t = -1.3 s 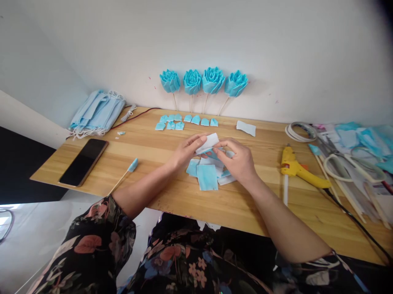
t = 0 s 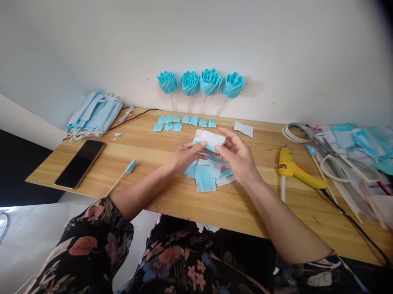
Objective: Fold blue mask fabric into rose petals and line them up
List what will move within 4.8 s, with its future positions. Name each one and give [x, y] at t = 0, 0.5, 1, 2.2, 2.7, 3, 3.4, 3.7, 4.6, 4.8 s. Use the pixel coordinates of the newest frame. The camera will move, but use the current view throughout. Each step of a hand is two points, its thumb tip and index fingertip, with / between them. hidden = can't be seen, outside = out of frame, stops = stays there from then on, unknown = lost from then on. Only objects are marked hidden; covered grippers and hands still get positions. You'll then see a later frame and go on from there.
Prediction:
blue and white mask fabric piece: [209, 140] [204, 140] [205, 140] [208, 141] [212, 143] [213, 145] [211, 152] [210, 154] [209, 150] [209, 149]
left hand: [209, 142]/[213, 148] [203, 139]/[204, 144] [206, 140]/[206, 147] [210, 147]/[208, 152] [209, 149]/[206, 153] [209, 146]/[207, 152] [211, 151]/[208, 155] [211, 147]/[208, 153] [206, 142]/[201, 149] [204, 143]/[201, 150]
right hand: [216, 146]/[218, 129] [219, 148]/[212, 132] [212, 151]/[207, 151] [215, 147]/[212, 137] [209, 152]/[208, 143] [212, 149]/[209, 144] [213, 150]/[212, 148] [217, 150]/[212, 151] [229, 136]/[224, 140] [233, 134]/[226, 143]

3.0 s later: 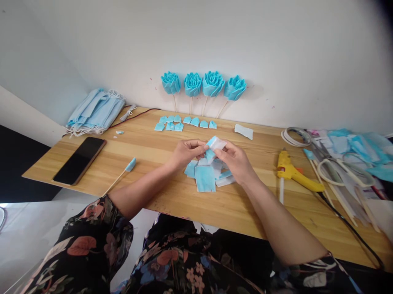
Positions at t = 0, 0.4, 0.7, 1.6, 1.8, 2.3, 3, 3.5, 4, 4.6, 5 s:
blue and white mask fabric piece: [215, 145] [213, 153] [211, 154] [210, 150] [210, 150] [210, 150] [211, 151] [216, 150] [218, 151] [215, 154] [223, 147]
left hand: [211, 147]/[208, 152] [213, 151]/[209, 156] [212, 147]/[209, 154] [207, 143]/[203, 150] [205, 143]/[203, 150] [206, 143]/[202, 150] [207, 145]/[203, 152] [210, 143]/[207, 148] [216, 157]/[209, 155] [211, 160]/[206, 163] [210, 155]/[197, 155]
right hand: [214, 150]/[211, 145] [214, 150]/[214, 149] [218, 151]/[213, 151] [230, 137]/[225, 141] [235, 135]/[227, 144] [224, 141]/[224, 139] [225, 141]/[225, 132] [210, 150]/[217, 131] [213, 153]/[213, 132] [212, 158]/[206, 138] [214, 151]/[222, 124]

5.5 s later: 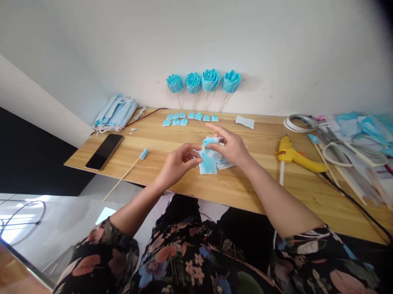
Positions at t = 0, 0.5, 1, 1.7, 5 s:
blue and white mask fabric piece: [211, 141] [207, 148] stops
left hand: [203, 160]/[200, 152] [208, 154]/[200, 155] stops
right hand: [204, 145]/[204, 125] [204, 150]/[194, 136] [202, 151]/[194, 136] [204, 150]/[197, 136] [203, 148]/[199, 141]

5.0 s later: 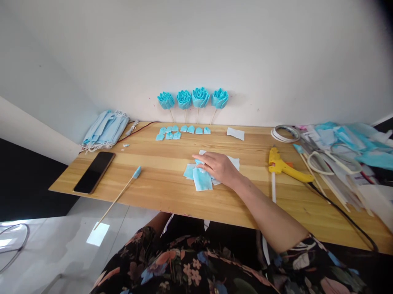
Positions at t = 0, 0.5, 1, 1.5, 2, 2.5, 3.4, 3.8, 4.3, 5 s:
blue and white mask fabric piece: [200, 162] [202, 160] [212, 149] [210, 151] [211, 151] [209, 149] stops
right hand: [197, 165]/[192, 157] [198, 163]/[193, 154] [207, 150]/[205, 139] [205, 154]/[204, 140] [206, 152]/[206, 138] [208, 150]/[206, 140] [210, 148]/[208, 140] [210, 148]/[209, 140] [208, 150]/[205, 142] [206, 152]/[206, 139]

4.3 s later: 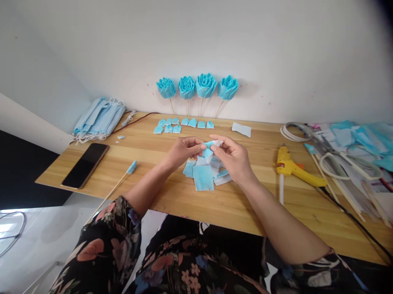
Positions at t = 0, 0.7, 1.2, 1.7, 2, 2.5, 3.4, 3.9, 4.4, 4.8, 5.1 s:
blue and white mask fabric piece: [211, 148] [211, 147] [211, 148] [210, 153] [208, 148] [209, 148] [199, 136] [198, 134] [201, 134] [205, 139] [205, 142]
yellow hot glue gun: [288, 166] [288, 166] [288, 166] [288, 166] [288, 166] [288, 166] [285, 163] [324, 133] [252, 133] [248, 140] [244, 143]
left hand: [209, 147]/[204, 150] [209, 141]/[201, 150] [210, 145]/[203, 152] [211, 148]/[204, 153] [207, 143]/[201, 151] [209, 145]/[203, 151] [198, 135]/[192, 143] [197, 131]/[192, 142] [196, 130]/[194, 144] [200, 134]/[197, 148] [202, 136]/[198, 149]
right hand: [211, 147]/[209, 137] [209, 148]/[209, 134] [210, 148]/[210, 134] [214, 143]/[214, 132] [220, 137]/[215, 130] [211, 147]/[211, 131] [301, 176]/[291, 159] [300, 142]/[298, 138] [249, 135]/[239, 147] [243, 144]/[236, 154] [238, 147]/[235, 158]

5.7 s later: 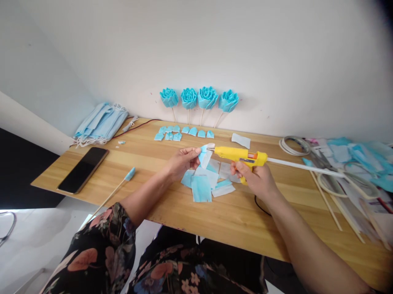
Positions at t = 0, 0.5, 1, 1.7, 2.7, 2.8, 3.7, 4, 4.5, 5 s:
blue and white mask fabric piece: [206, 154] [203, 156] [201, 150] [203, 151] [202, 150] [202, 150] [197, 145] [198, 146] [204, 150] [207, 155]
yellow hot glue gun: [241, 158] [243, 158] [249, 153] [235, 162] [231, 165] [230, 165] [254, 147] [268, 146] [274, 171] [275, 175]
left hand: [203, 148]/[197, 160] [202, 148]/[194, 159] [197, 144]/[193, 155] [199, 144]/[195, 156] [198, 145]/[194, 158] [199, 145]/[194, 158] [194, 140]/[189, 153] [195, 141]/[190, 155] [201, 145]/[194, 158] [204, 151]/[200, 161]
right hand: [235, 161]/[233, 174] [235, 163]/[234, 169] [243, 158]/[237, 166] [231, 168]/[230, 178] [226, 171]/[231, 179] [225, 171]/[230, 179] [247, 149]/[240, 154] [263, 155]/[261, 151] [277, 173]/[269, 158] [210, 153]/[209, 157]

